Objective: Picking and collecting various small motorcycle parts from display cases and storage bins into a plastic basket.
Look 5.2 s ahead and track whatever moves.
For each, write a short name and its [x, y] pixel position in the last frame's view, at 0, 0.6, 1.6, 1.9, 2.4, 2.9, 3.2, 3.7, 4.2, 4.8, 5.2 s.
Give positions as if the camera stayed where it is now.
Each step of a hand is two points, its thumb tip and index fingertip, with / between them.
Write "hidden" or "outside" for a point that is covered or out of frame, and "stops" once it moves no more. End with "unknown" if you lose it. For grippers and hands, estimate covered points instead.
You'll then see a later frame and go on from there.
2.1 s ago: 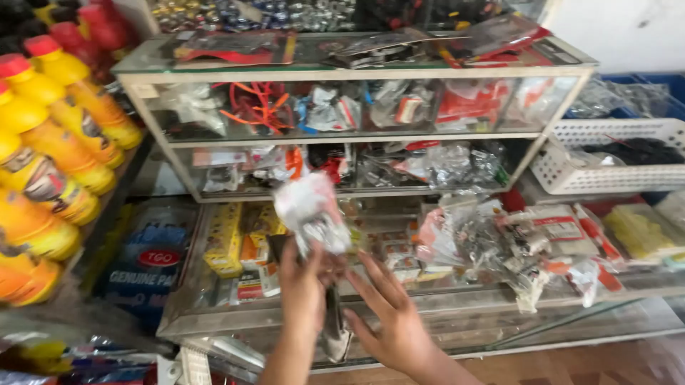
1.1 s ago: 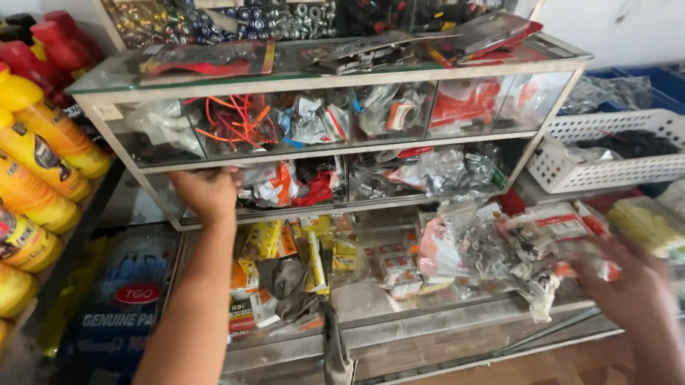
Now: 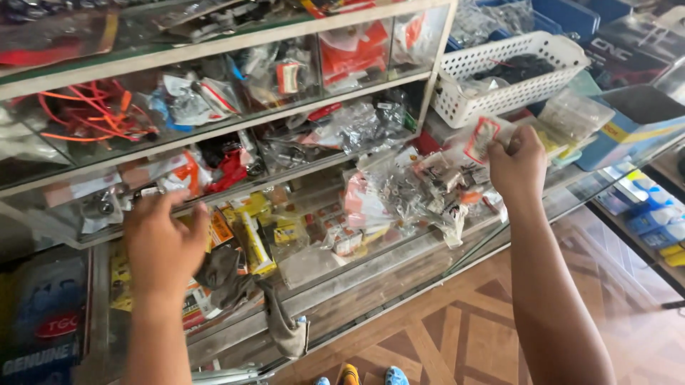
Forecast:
clear packet with red-bordered label: [479, 141] [226, 212] [179, 168] stops
clear bag of metal washers: [401, 182] [397, 185] [346, 211] [281, 206] [249, 192] [247, 179] [237, 177] [232, 175] [243, 178] stops
white and pink packet with black logo: [366, 199] [366, 199] [366, 199] [366, 199] [366, 199] [366, 199] [366, 199] [366, 199] [366, 199] [375, 189] [323, 214]
left hand: [200, 203]/[182, 191] [213, 223]/[211, 217] [237, 207]/[240, 212] [246, 206]/[250, 196] [218, 180]/[225, 171] [231, 196]/[220, 173] [222, 187]/[220, 189] [236, 192]/[222, 180] [246, 212]/[219, 184] [253, 207]/[239, 172] [311, 228]/[311, 226]
right hand: [495, 146]/[507, 147] [390, 218]/[404, 199] [373, 232]/[372, 226] [301, 224]/[302, 217] [259, 205]/[261, 199] [261, 181]/[259, 171] [248, 193]/[238, 183] [249, 188]/[245, 176] [324, 211]/[335, 195] [370, 202]/[393, 181] [339, 233]/[335, 197]

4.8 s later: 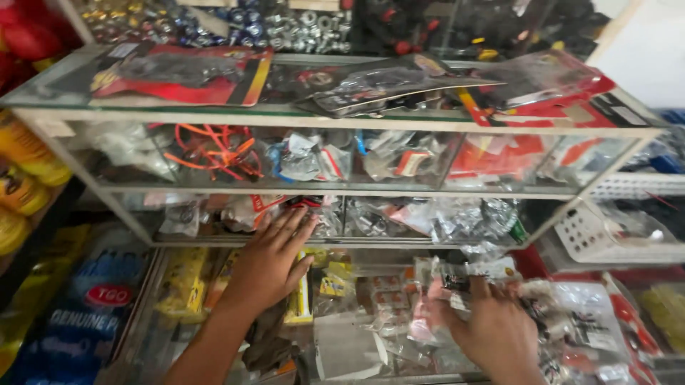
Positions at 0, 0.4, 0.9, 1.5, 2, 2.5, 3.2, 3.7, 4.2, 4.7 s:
white and pink packet with black logo: [449, 289] [382, 302] [223, 230] hidden hidden hidden hidden hidden hidden hidden
small clear packet with metal part and red print: [541, 299] [541, 299] [541, 299] [539, 288] [538, 289] [323, 285] [263, 205] [279, 189] [308, 188] hidden
crumpled clear packet with black and cream label: [545, 354] [545, 354] [545, 354] [545, 354] [545, 354] [545, 354] [545, 354] [514, 338] [516, 353] [377, 336]
left hand: [313, 257]/[313, 216] [364, 318]/[364, 310] [204, 219]/[208, 224] [219, 175]/[201, 178] [212, 184]/[196, 180] [338, 329]/[337, 300] [264, 208]/[245, 200] [292, 192]/[284, 168] [316, 193]/[303, 172] outside/[393, 384]
right hand: [438, 303]/[475, 287] [390, 328]/[403, 286] [386, 337]/[382, 298] [527, 299]/[539, 282] [532, 308]/[542, 295] [336, 293]/[349, 280] [578, 357]/[610, 355] [531, 375]/[556, 351] outside/[547, 360] outside/[414, 357]

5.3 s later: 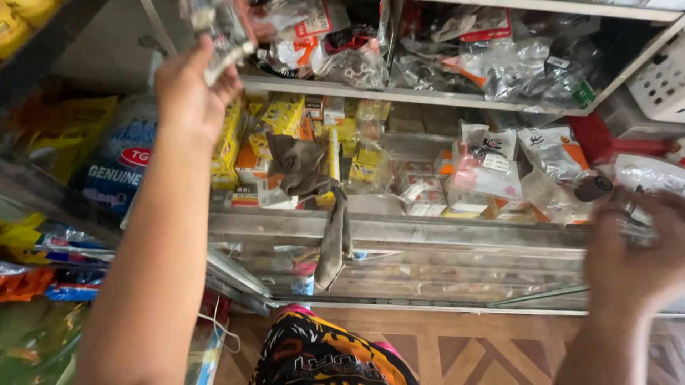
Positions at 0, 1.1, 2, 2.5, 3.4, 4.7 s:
large white packet with black logo: [642, 192] [605, 194] [361, 135] [259, 45] [241, 27] hidden
small dark round part: [592, 188] [592, 188] [592, 188] [592, 188] [562, 179] [348, 88]
left hand: [204, 40]/[215, 47] [251, 4]/outside [339, 146]/[329, 149] [248, 35]/[246, 29] [267, 13]/outside [277, 43]/[269, 21]
right hand: [608, 221]/[606, 198] [592, 202]/[631, 188] [434, 177]/[445, 154] [576, 204]/[594, 192] [546, 190]/[564, 165] [337, 102]/[339, 81]

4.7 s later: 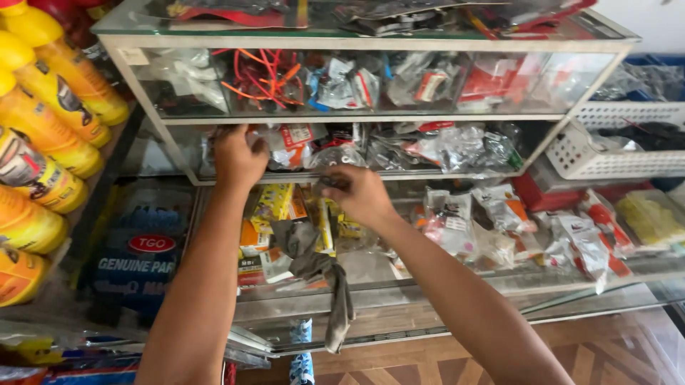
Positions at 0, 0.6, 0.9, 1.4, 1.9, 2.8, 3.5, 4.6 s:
small dark round part: [334, 182] [318, 158] [310, 147] [315, 154] stops
white and pink packet with barcode label: [449, 221] [449, 221] [449, 221] [457, 210] [403, 241] [358, 233] [226, 129] hidden
clear bag with cream-colored part: [495, 248] [495, 248] [495, 248] [469, 250] [445, 251] [331, 213] hidden hidden
left hand: [264, 140]/[255, 123] [257, 146]/[245, 117] [258, 149]/[246, 120] [316, 181]/[313, 176] [407, 236]/[379, 225] [351, 225]/[332, 206] [192, 109]/[172, 129] [208, 97]/[197, 95]
right hand: [325, 190]/[324, 170] [312, 171]/[306, 163] [321, 173]/[312, 165] [453, 241]/[464, 202] [456, 271]/[467, 238] [404, 274]/[411, 239] [420, 250]/[423, 241] [418, 239]/[420, 234]

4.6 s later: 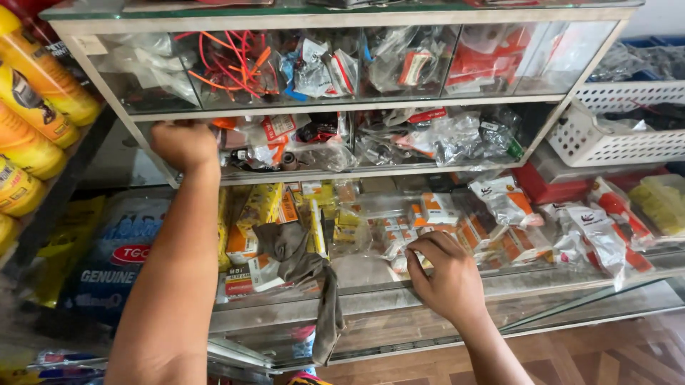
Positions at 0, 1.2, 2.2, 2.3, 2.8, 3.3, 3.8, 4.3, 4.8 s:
white and orange parts packet: [505, 201] [447, 228] [270, 171] [276, 166] [283, 155] [305, 137] hidden hidden hidden
clear and red packet with ring-shaped part: [620, 211] [620, 211] [620, 211] [620, 211] [601, 205] [577, 219] [488, 236] [495, 228] [370, 220]
long white packet with orange stripe: [601, 237] [601, 237] [601, 237] [601, 237] [572, 226] [544, 246] [468, 267] [469, 273] [460, 277]
small white packet with red-orange patch: [564, 233] [564, 233] hidden hidden hidden [514, 240] [444, 215] [436, 211] [436, 211]
left hand: [200, 117]/[188, 116] [337, 252]/[334, 249] [268, 192]/[270, 182] [273, 182]/[274, 177] [287, 165]/[285, 163] [315, 128]/[316, 125] [326, 130]/[323, 119] [427, 264]/[421, 255] [384, 278]/[352, 224]
right hand: [410, 255]/[412, 250] [449, 273]/[464, 245] [603, 242]/[625, 216] [600, 242]/[625, 218] [590, 229]/[616, 216] [572, 230]/[592, 221] [497, 248]/[505, 233] [524, 230]/[517, 225] [386, 232]/[383, 228]

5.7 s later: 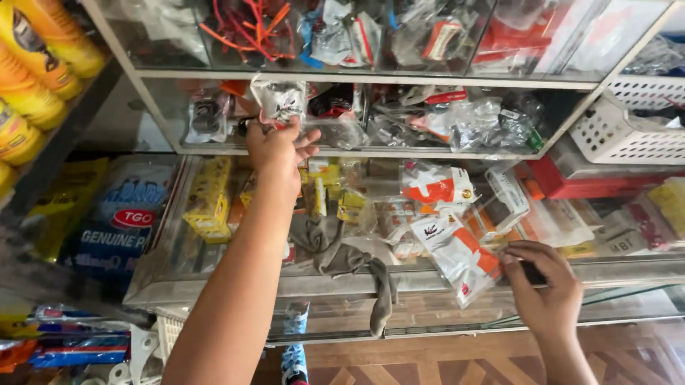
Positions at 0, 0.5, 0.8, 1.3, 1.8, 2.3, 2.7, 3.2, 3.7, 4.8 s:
clear and red packet with ring-shaped part: [278, 104] [296, 99] [284, 101] hidden hidden hidden hidden hidden hidden hidden
long white packet with orange stripe: [455, 257] [455, 257] [455, 257] [455, 257] [455, 257] [455, 257] [455, 257] [455, 257] [418, 238] [273, 104]
small white packet with red-orange patch: [437, 185] [437, 185] [437, 185] [437, 185] [437, 185] [437, 185] [437, 185] [437, 185] [437, 185] [365, 224]
left hand: [295, 122]/[278, 115] [293, 100]/[298, 103] [296, 83]/[300, 91] [297, 102]/[302, 99] [291, 84]/[288, 82] [297, 96]/[292, 86] [338, 88]/[312, 84] [315, 94]/[296, 80] [390, 251]/[370, 240] [273, 86]/[256, 72]
right hand: [508, 256]/[510, 248] [510, 254]/[503, 243] [508, 257]/[503, 244] [509, 263]/[506, 245] [510, 262]/[503, 249] [509, 261]/[503, 245] [509, 264]/[504, 248] [510, 258]/[505, 247] [441, 267]/[449, 228] [398, 249]/[391, 212]

